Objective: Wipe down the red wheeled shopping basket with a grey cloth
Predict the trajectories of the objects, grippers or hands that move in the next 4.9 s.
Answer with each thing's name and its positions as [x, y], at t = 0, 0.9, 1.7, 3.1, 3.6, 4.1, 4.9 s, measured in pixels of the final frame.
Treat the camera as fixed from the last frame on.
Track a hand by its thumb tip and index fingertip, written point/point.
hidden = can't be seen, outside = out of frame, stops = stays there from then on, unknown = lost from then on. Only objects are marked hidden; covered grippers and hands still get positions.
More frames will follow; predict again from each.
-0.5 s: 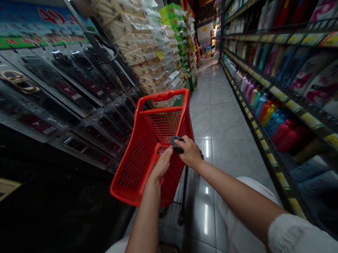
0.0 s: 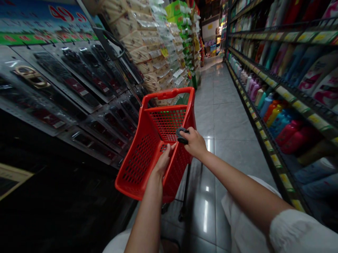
red wheeled shopping basket: [159, 145] [161, 142] [161, 142] [165, 139] stops
grey cloth: [182, 136] [174, 166] [182, 152] [186, 156] [185, 154] [184, 153] [182, 152]
left hand: [171, 143]/[182, 143] [163, 141]/[181, 142] [165, 142]/[179, 139] [180, 142]/[181, 136] stops
right hand: [186, 142]/[178, 134] [180, 170]/[171, 162] [180, 157]/[177, 155] [186, 154]/[188, 150] [184, 151]/[186, 143] unknown

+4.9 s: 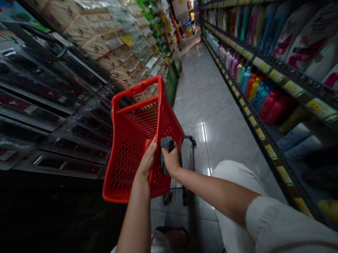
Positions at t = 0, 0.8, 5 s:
red wheeled shopping basket: [142, 142] [143, 141] [144, 135]
grey cloth: [166, 151] [168, 133] [171, 152]
left hand: [158, 142]/[159, 134] [158, 144]/[159, 135] [159, 135]/[166, 132]
right hand: [163, 150]/[167, 143] [166, 134]/[168, 127] [168, 152]/[168, 145]

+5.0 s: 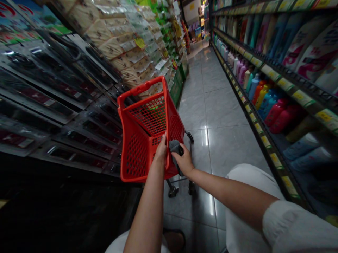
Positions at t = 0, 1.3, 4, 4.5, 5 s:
grey cloth: [175, 152] [176, 145] [182, 152] [180, 154] [181, 148]
right hand: [172, 151]/[172, 145] [171, 143]/[171, 140] [180, 156]/[177, 150] [179, 161]/[175, 153] [180, 153]/[177, 148]

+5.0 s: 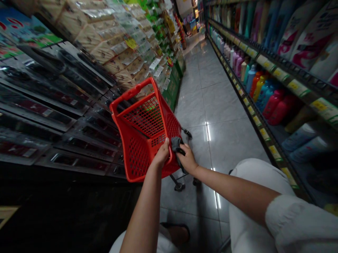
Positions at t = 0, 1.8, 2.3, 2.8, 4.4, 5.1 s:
grey cloth: [177, 148] [190, 151] [177, 132] [176, 130] [188, 148] [195, 148]
right hand: [177, 152]/[174, 148] [188, 150]/[188, 143] [177, 138]/[174, 133] [174, 136]/[172, 130] [186, 142]/[183, 141] [195, 142]/[194, 141]

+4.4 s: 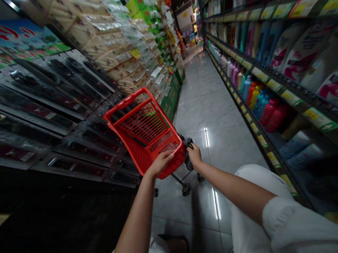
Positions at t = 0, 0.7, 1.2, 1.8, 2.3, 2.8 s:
red wheeled shopping basket: [148, 135] [152, 134] [155, 130] [154, 130] stops
grey cloth: [189, 153] [196, 153] [200, 146] [200, 127] [197, 127] [200, 136]
left hand: [177, 155]/[179, 153] [187, 154]/[190, 155] [196, 144]/[197, 146] [196, 138]/[194, 146] [186, 130]/[193, 144] [182, 128]/[194, 139]
right hand: [187, 148]/[184, 146] [196, 147]/[194, 147] [199, 138]/[199, 139] [198, 128]/[200, 121] [197, 136]/[193, 127] [199, 134]/[200, 126]

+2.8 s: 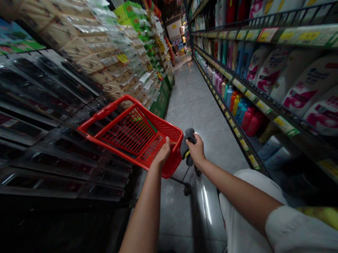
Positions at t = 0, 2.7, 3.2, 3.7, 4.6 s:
red wheeled shopping basket: [138, 138] [137, 138] [136, 138] [135, 140] [132, 144]
grey cloth: [187, 143] [184, 142] [187, 144] [185, 141] [187, 158]
left hand: [169, 136]/[182, 146] [178, 143]/[175, 153] [183, 137]/[181, 147] unknown
right hand: [186, 141]/[188, 134] [183, 144]/[183, 137] [185, 147]/[187, 137] [183, 142]/[184, 134] [185, 151]/[187, 147]

